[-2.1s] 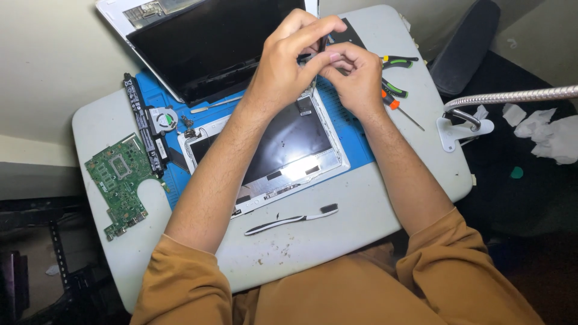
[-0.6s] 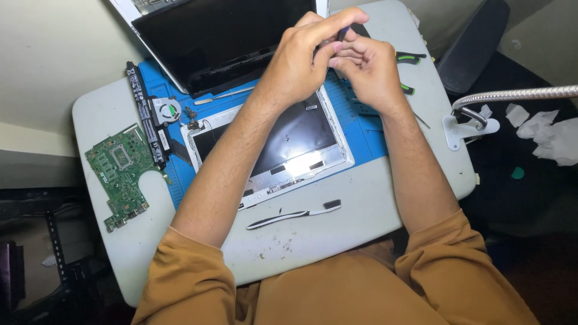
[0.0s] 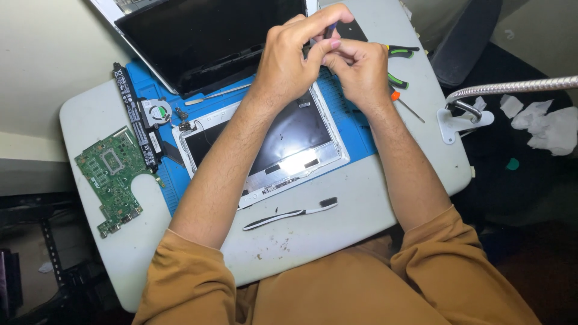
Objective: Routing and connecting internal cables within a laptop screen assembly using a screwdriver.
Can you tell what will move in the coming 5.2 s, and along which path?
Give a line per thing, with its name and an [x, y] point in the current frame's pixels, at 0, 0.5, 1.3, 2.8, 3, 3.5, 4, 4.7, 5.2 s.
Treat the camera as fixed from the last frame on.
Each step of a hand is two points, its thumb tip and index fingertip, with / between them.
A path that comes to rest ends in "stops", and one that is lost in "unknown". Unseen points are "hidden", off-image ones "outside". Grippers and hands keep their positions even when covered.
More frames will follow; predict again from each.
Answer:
black precision screwdriver with blue cap: [327, 40] [311, 45] [142, 131] [169, 141] [172, 141] [176, 141] [179, 140] [184, 141] [186, 141]
left hand: [331, 40]/[350, 21] [325, 34]/[329, 11] [93, 133]/[64, 132] [129, 139]/[102, 139] [135, 139]/[108, 138] [138, 137]/[111, 135] [138, 136]/[114, 134] [148, 138]/[124, 137] [150, 136]/[125, 136]
right hand: [322, 51]/[338, 73] [328, 71]/[327, 49] [326, 167]/[329, 153] [315, 145]/[324, 118] [310, 130]/[321, 102] [295, 129]/[292, 110] [282, 148]/[283, 145] [283, 150]/[285, 154] [280, 160]/[279, 164]

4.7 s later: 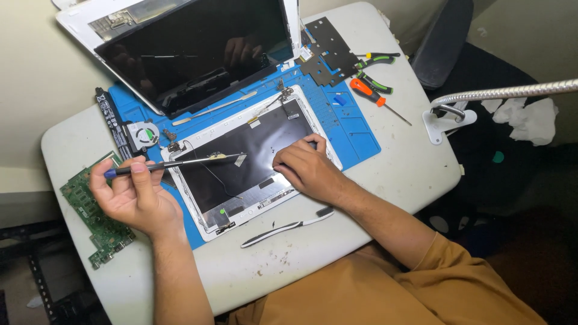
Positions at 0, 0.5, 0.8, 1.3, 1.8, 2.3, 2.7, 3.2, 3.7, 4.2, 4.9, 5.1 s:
black precision screwdriver with blue cap: [173, 163] [175, 163] [176, 163] [176, 163] [178, 160] [274, 77] [284, 71] [299, 71] [301, 61] [301, 63] [324, 68] [317, 64]
left hand: [136, 164]/[111, 165] [137, 161]/[112, 164] [140, 161]/[115, 163] [140, 161]/[115, 163] [144, 159]/[118, 163] [272, 69]/[273, 54] [284, 60]/[289, 41] [292, 64]/[312, 50] [305, 54]/[316, 34] [319, 54]/[323, 37] [314, 63]/[343, 40] [303, 59]/[332, 34]
right hand: [275, 165]/[277, 168] [272, 175]/[272, 179] [273, 175]/[273, 180] [273, 175]/[273, 180] [273, 172]/[276, 176] [274, 173]/[279, 169] [274, 174]/[280, 169] [284, 158]/[286, 157] [321, 87]/[318, 70] [312, 70]/[326, 89] [315, 70]/[324, 70] [311, 72]/[318, 73]

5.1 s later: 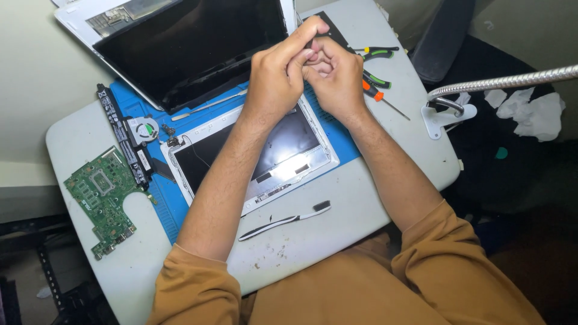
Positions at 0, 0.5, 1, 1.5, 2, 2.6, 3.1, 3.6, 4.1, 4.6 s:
black precision screwdriver with blue cap: [311, 56] [299, 49] [302, 50] [300, 50] [302, 51] [297, 50] [294, 47] [298, 49] stops
left hand: [296, 51]/[324, 25] [313, 44]/[308, 21] [308, 44]/[313, 18] [310, 47]/[311, 18] [309, 54]/[314, 20] [304, 52]/[306, 24] [299, 50]/[300, 21] [304, 51]/[308, 25] stops
right hand: [306, 65]/[313, 66] [292, 63]/[311, 35] [296, 65]/[316, 32] [290, 64]/[313, 26] [298, 61]/[316, 31] [298, 67]/[307, 34] [292, 63]/[303, 32] [297, 66]/[311, 33] stops

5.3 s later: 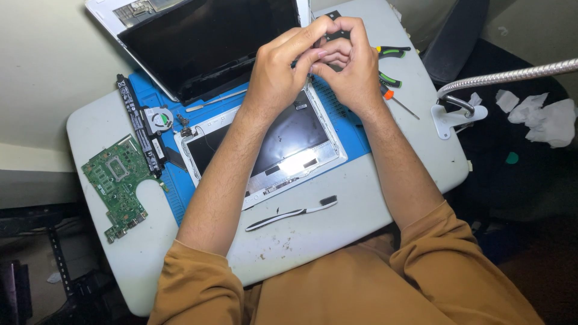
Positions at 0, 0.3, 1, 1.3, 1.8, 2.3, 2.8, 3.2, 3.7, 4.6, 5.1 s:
black precision screwdriver with blue cap: [319, 46] [318, 46] [318, 44] [321, 47] [320, 46] [320, 42] [337, 74] [353, 116] [356, 118] [361, 128] hidden
left hand: [318, 47]/[331, 25] [314, 51]/[336, 25] [331, 44]/[337, 22] [338, 60]/[344, 24] [332, 47]/[341, 20] [323, 46]/[334, 19] [336, 74]/[354, 48] [359, 120]/[368, 100] [365, 119]/[375, 101] [368, 125]/[381, 115] [357, 126]/[386, 113]
right hand: [309, 64]/[330, 30] [317, 61]/[329, 27] [314, 55]/[334, 38] [303, 61]/[337, 35] [315, 55]/[337, 43] [312, 54]/[339, 46] [331, 89]/[355, 72] [343, 127]/[372, 109] [346, 125]/[375, 111] [355, 128]/[371, 121] [363, 128]/[358, 92]

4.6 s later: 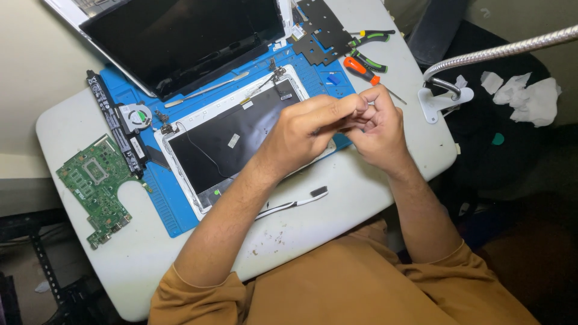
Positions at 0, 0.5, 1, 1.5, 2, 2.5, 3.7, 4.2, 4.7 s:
black precision screwdriver with blue cap: [348, 119] hidden hidden hidden hidden hidden [275, 32] [253, 36] [249, 40]
left hand: [354, 116]/[367, 105] [343, 117]/[371, 102] [353, 120]/[371, 108] [358, 115]/[371, 106] [363, 120]/[372, 109] [363, 124]/[380, 97] [279, 23]/outside [251, 17]/outside [245, 20]/outside
right hand: [342, 119]/[358, 111] [350, 119]/[343, 81] [343, 128]/[346, 79] [338, 135]/[358, 88] [356, 121]/[361, 93] [350, 120]/[363, 98] [289, 45]/[299, 20] [284, 86]/[295, 59] [283, 84]/[297, 59]

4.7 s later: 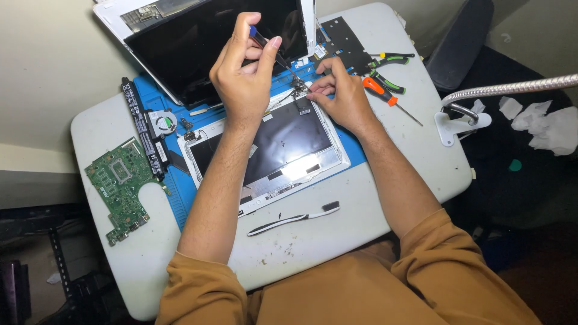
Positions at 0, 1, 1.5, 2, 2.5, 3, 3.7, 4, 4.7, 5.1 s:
black precision screwdriver with blue cap: [278, 57] [250, 74] [247, 73] [244, 74] [247, 73] [248, 74] [248, 75] [254, 73] [299, 55] [306, 54]
left hand: [276, 38]/[258, 17] [236, 61]/[208, 45] [226, 61]/[198, 47] [217, 59]/[187, 46] [218, 58]/[189, 46] [219, 59]/[191, 47] [219, 60]/[191, 47] [228, 63]/[204, 46] [303, 41]/[308, 15] [308, 41]/[314, 18]
right hand: [304, 98]/[319, 75] [305, 105]/[307, 85] [308, 90]/[306, 85] [305, 93]/[308, 86] [308, 88]/[313, 80] [308, 88]/[313, 80] [309, 88]/[314, 80] [309, 92]/[311, 86] [303, 87]/[306, 86] [304, 86]/[307, 84]

